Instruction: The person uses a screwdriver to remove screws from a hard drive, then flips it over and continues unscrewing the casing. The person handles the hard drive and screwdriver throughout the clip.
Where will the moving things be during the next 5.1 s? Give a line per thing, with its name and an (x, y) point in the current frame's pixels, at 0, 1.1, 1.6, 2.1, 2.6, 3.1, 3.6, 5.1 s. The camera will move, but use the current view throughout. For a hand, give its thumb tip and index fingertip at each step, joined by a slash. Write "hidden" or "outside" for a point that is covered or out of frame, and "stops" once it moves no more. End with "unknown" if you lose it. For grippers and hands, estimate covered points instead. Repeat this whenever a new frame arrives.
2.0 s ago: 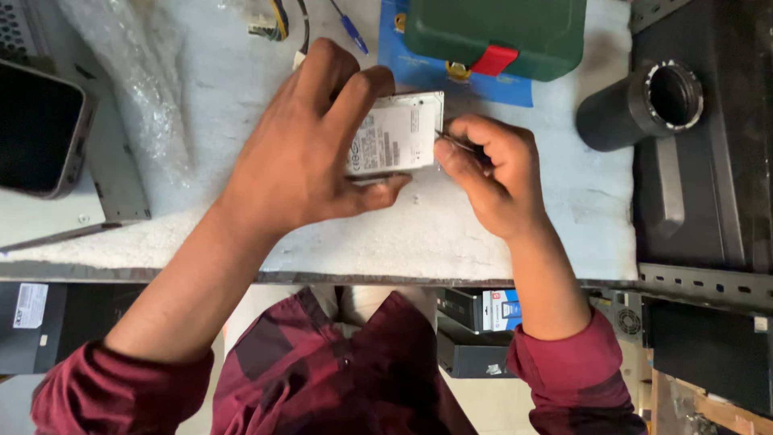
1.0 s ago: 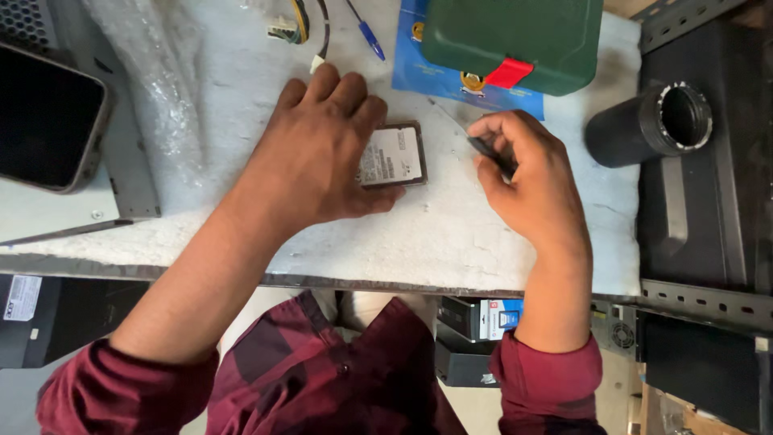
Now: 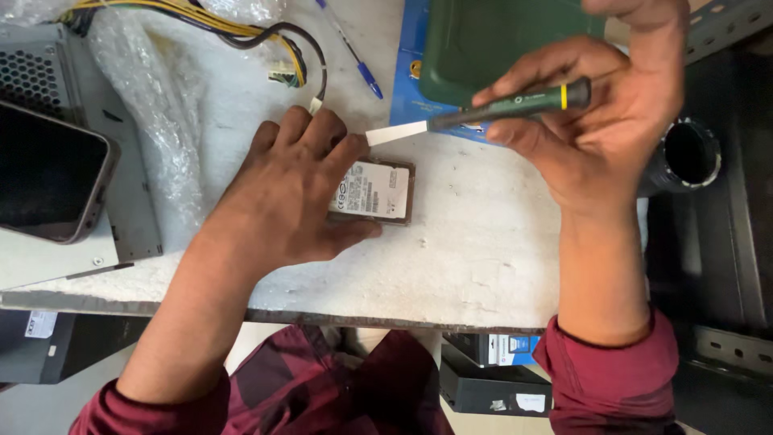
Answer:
green and black screwdriver with yellow ring: (483, 112) (431, 149) (442, 154) (419, 177) (432, 160) (417, 166) (436, 128) (442, 120)
left hand: (364, 234)/(358, 150) (363, 235)/(371, 146) (364, 234)/(371, 146) (363, 235)/(369, 146) (366, 235)/(371, 145) stops
right hand: (497, 127)/(582, 9) (429, 152)/(444, 97) (418, 159)/(467, 102) (413, 188)/(428, 147) (408, 166)/(448, 115) (419, 179)/(420, 139) (407, 171)/(468, 51) (413, 157)/(495, 43)

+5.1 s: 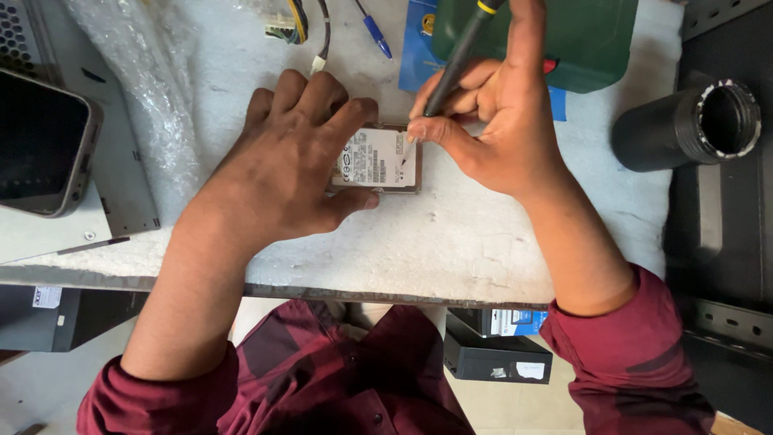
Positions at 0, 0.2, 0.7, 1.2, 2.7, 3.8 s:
silver hard drive with white label: (370, 158) (370, 157) (368, 160) (366, 157) (395, 153) (398, 142)
green and black screwdriver with yellow ring: (447, 79) (447, 79) (436, 103) (439, 128) (500, 133) (494, 135)
left hand: (366, 208)/(372, 114) (365, 207)/(372, 112) (366, 208)/(370, 112) (361, 207)/(365, 118) (400, 197)/(364, 78) (399, 170)/(375, 78)
right hand: (415, 120)/outside (411, 119)/outside (428, 125)/(456, 35) (406, 149)/(472, 68) (484, 150)/(458, 145) (453, 147)/(480, 158)

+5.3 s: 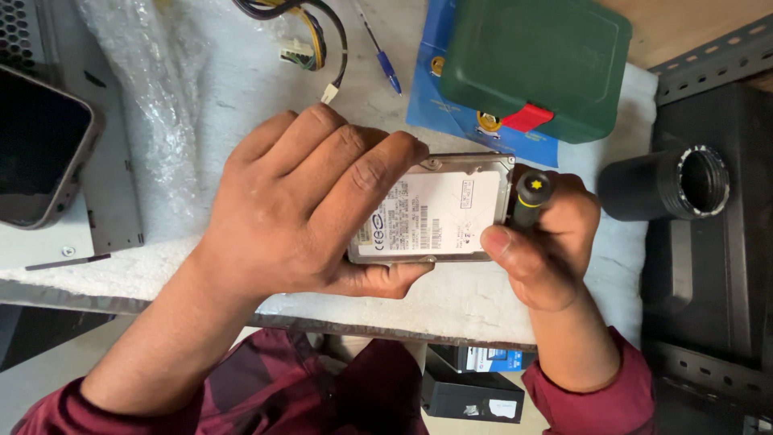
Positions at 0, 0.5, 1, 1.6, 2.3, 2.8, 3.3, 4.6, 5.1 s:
silver hard drive with white label: (426, 210) (428, 209) (432, 199) (439, 167) (399, 165) (379, 154) (377, 173) (407, 157) (414, 178)
green and black screwdriver with yellow ring: (525, 211) (527, 209) (529, 202) (534, 185) (483, 143) (458, 138) (452, 151) (480, 144) (484, 161)
left hand: (434, 251)/(401, 141) (431, 254)/(403, 140) (432, 248)/(410, 121) (413, 205)/(402, 129) (372, 174)/(341, 113) outside outside (411, 216)/(402, 119) (413, 236)/(446, 125)
right hand: (498, 239)/(486, 225) (501, 232)/(486, 216) (509, 219)/(494, 211) (508, 178)/(492, 167) (461, 156)/(452, 163) (435, 152)/(429, 161) (431, 166)/(426, 173) (449, 156)/(460, 175) (456, 188)/(479, 195)

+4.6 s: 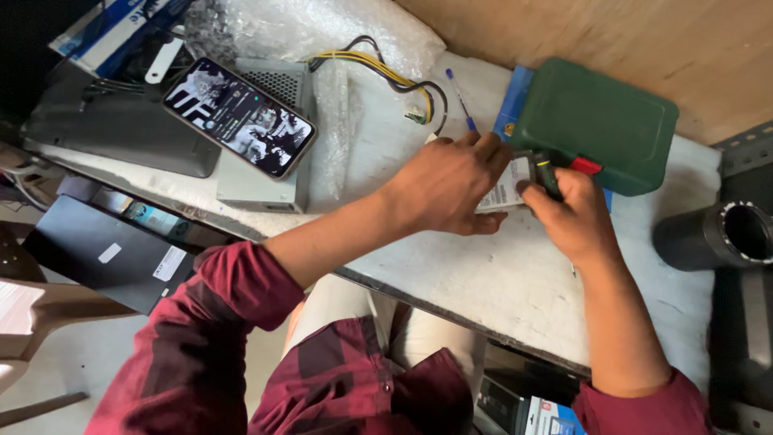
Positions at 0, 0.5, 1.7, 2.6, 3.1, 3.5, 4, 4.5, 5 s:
silver hard drive with white label: (493, 184) (497, 197) (515, 199) (519, 202) (520, 190) stops
green and black screwdriver with yellow ring: (548, 181) (551, 194) (569, 202) (651, 201) (591, 248) (683, 222) (677, 230) (667, 227) (661, 222)
left hand: (493, 221)/(493, 156) (493, 234)/(523, 159) (513, 224)/(543, 154) (511, 238)/(543, 158) (517, 229)/(540, 140) (518, 223)/(541, 139) (516, 222)/(538, 140) (515, 224)/(535, 140) (511, 224)/(530, 141)
right hand: (523, 188)/(531, 204) (528, 211)/(546, 220) (544, 211)/(542, 208) (588, 208)/(640, 191) (529, 224)/(571, 227) (608, 207)/(628, 204) (575, 206)/(622, 206) (573, 204)/(616, 203) (567, 203)/(608, 206)

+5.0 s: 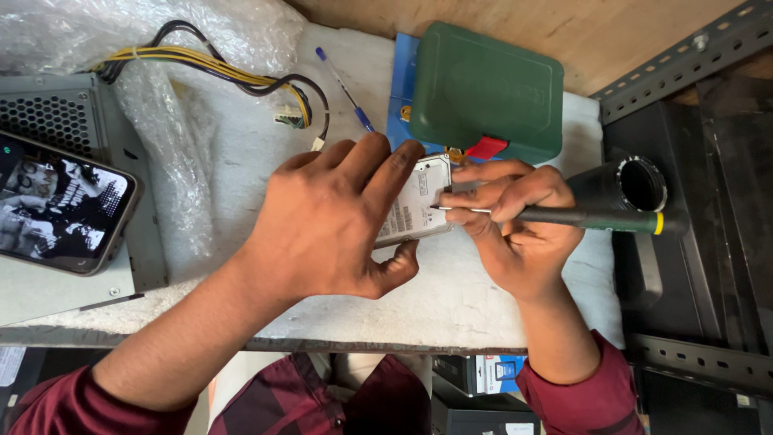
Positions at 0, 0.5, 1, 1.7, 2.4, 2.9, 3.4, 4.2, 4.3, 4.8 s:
green and black screwdriver with yellow ring: (559, 216) (557, 211) (546, 221) (553, 212) (554, 213) (545, 210) (535, 214) (532, 220) (527, 227) (570, 183)
right hand: (459, 207)/(502, 204) (461, 204)/(503, 201) (451, 204)/(492, 204) (454, 202)/(501, 202) (457, 206)/(501, 204) (448, 205)/(493, 202) (441, 209)/(483, 207) (434, 206)/(474, 210) (433, 208)/(471, 215) (488, 184)/(525, 183)

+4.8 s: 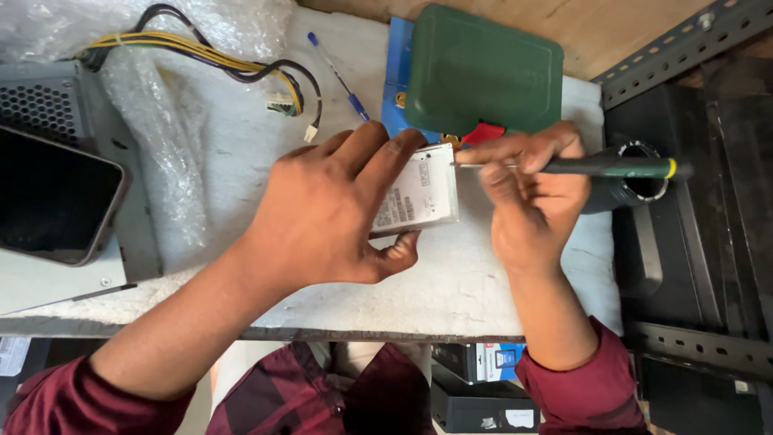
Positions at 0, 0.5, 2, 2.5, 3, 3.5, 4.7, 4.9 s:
silver hard drive with white label: (405, 192) (351, 137) (351, 144) (389, 154) (399, 162) (412, 181) (435, 216) (427, 233)
green and black screwdriver with yellow ring: (572, 167) (591, 165) (585, 171) (602, 164) (560, 151) (537, 205) (540, 217) (515, 229)
left hand: (406, 233)/(408, 132) (289, 104)/(410, 128) (289, 110)/(413, 143) (405, 196)/(393, 107) (411, 215)/(399, 102) (412, 238)/(422, 114) (423, 269)/(418, 192) (420, 289)/(428, 236)
right hand: (488, 169)/(526, 168) (506, 160)/(535, 163) (488, 170)/(524, 171) (563, 180)/(528, 168) (515, 153)/(492, 161) (437, 247)/(453, 186) (429, 266)/(450, 157) (434, 280)/(435, 166)

